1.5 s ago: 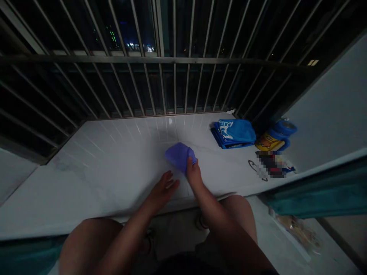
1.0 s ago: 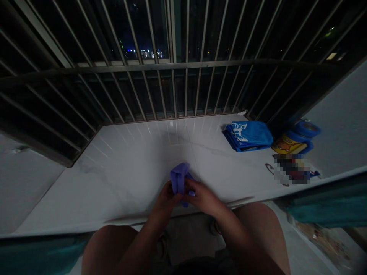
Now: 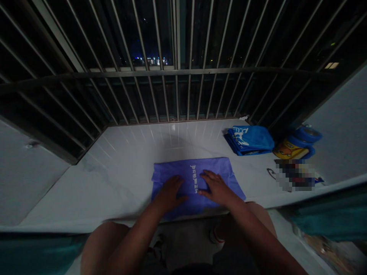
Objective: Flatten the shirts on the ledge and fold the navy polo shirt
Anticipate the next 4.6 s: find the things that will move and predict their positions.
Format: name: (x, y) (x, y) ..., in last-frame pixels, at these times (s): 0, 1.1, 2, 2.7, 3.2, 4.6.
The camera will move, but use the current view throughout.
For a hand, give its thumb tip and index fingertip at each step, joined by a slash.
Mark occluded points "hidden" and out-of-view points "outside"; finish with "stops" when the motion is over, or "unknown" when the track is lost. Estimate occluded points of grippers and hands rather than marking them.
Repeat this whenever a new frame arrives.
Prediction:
purple printed T-shirt: (195, 184) (192, 180) (193, 185) (190, 179) (189, 178) hidden
left hand: (186, 195)/(185, 180) (170, 138)/(170, 137) (181, 155)/(177, 155) (169, 163)/(168, 160) (150, 155)/(151, 153) unknown
right hand: (199, 189)/(199, 174) (214, 145)/(213, 144) (205, 159)/(208, 159) (207, 159)/(206, 154) (222, 156)/(227, 150) (238, 150)/(237, 147)

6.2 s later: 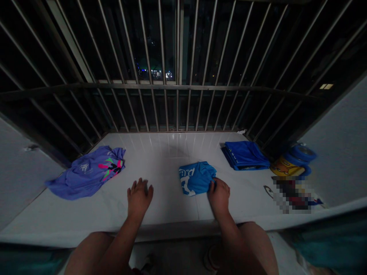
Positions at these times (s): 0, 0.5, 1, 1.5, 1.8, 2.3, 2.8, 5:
light blue T-shirt: (197, 178) (192, 184) (177, 191) (176, 195) (177, 179) (174, 183) (181, 156) (175, 197)
left hand: (149, 186)/(147, 181) (176, 197)/(175, 196) (145, 191)/(139, 183) (149, 186)/(151, 192) (149, 150)/(148, 147) (167, 189)/(163, 188) (158, 167)/(158, 165) (219, 220)/(221, 200)
right hand: (213, 182)/(212, 180) (169, 228)/(165, 216) (201, 185)/(197, 176) (205, 177)/(204, 180) (208, 151)/(205, 146) (196, 175)/(195, 173) (207, 165)/(203, 160) (156, 192)/(155, 191)

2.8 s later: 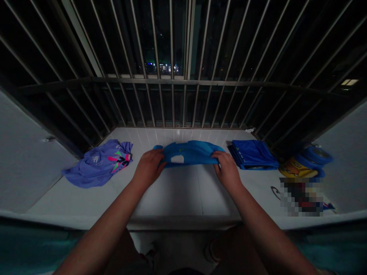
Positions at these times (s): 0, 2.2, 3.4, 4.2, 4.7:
light blue T-shirt: (188, 153) (182, 192) (189, 196) (184, 195) (128, 166)
left hand: (165, 163)/(165, 161) (224, 218)/(226, 198) (149, 177)/(149, 175) (162, 166)/(160, 169) (115, 174)/(109, 165)
right hand: (214, 163)/(209, 158) (162, 186)/(161, 186) (213, 181)/(213, 176) (207, 184)/(204, 183) (238, 165)/(241, 162)

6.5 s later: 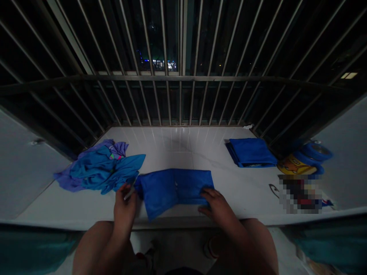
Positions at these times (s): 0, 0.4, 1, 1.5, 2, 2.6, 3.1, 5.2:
blue gradient T-shirt: (175, 190) (177, 191) (178, 180) (180, 181) (183, 150) (176, 176) (179, 155) hidden
left hand: (138, 189)/(137, 183) (157, 213)/(159, 216) (153, 146)/(150, 141) (156, 178)/(157, 175) (145, 161)/(147, 157) (151, 189)/(153, 178) (151, 148)/(152, 149) unknown
right hand: (200, 207)/(198, 195) (207, 199)/(206, 202) (212, 149)/(212, 147) (207, 180)/(206, 179) (228, 167)/(226, 163) (203, 192)/(201, 182) (212, 146)/(211, 147) (235, 172)/(238, 168)

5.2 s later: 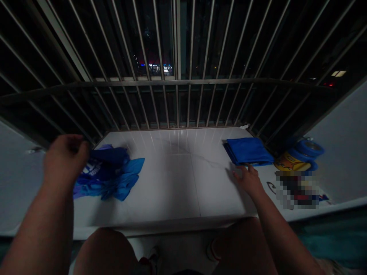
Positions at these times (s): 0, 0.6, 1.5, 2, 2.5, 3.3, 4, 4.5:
blue T-shirt with white characters: (248, 150) (244, 155) (190, 193) (182, 193) (170, 194) (173, 168) (187, 177) (179, 176)
right hand: (233, 172)/(236, 167) (228, 167)/(229, 161) (201, 178)/(200, 177) (197, 191)/(192, 185) (188, 201)/(187, 189) (212, 148)/(215, 153) (232, 188)/(223, 182) (201, 171)/(199, 162)

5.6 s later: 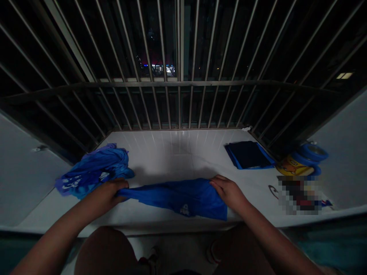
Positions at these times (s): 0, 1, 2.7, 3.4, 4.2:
blue T-shirt with white characters: (181, 197) (190, 171) (105, 173) stops
navy polo shirt: (249, 154) (249, 154) (249, 154) (220, 165) (196, 192)
left hand: (126, 195)/(127, 195) (125, 206)/(135, 198) (123, 197)/(115, 186) (159, 206)/(158, 196) (175, 200)/(183, 199)
right hand: (211, 181)/(208, 186) (258, 190)/(249, 189) (239, 165)/(246, 159) (215, 178)/(213, 176) (177, 230)/(175, 223)

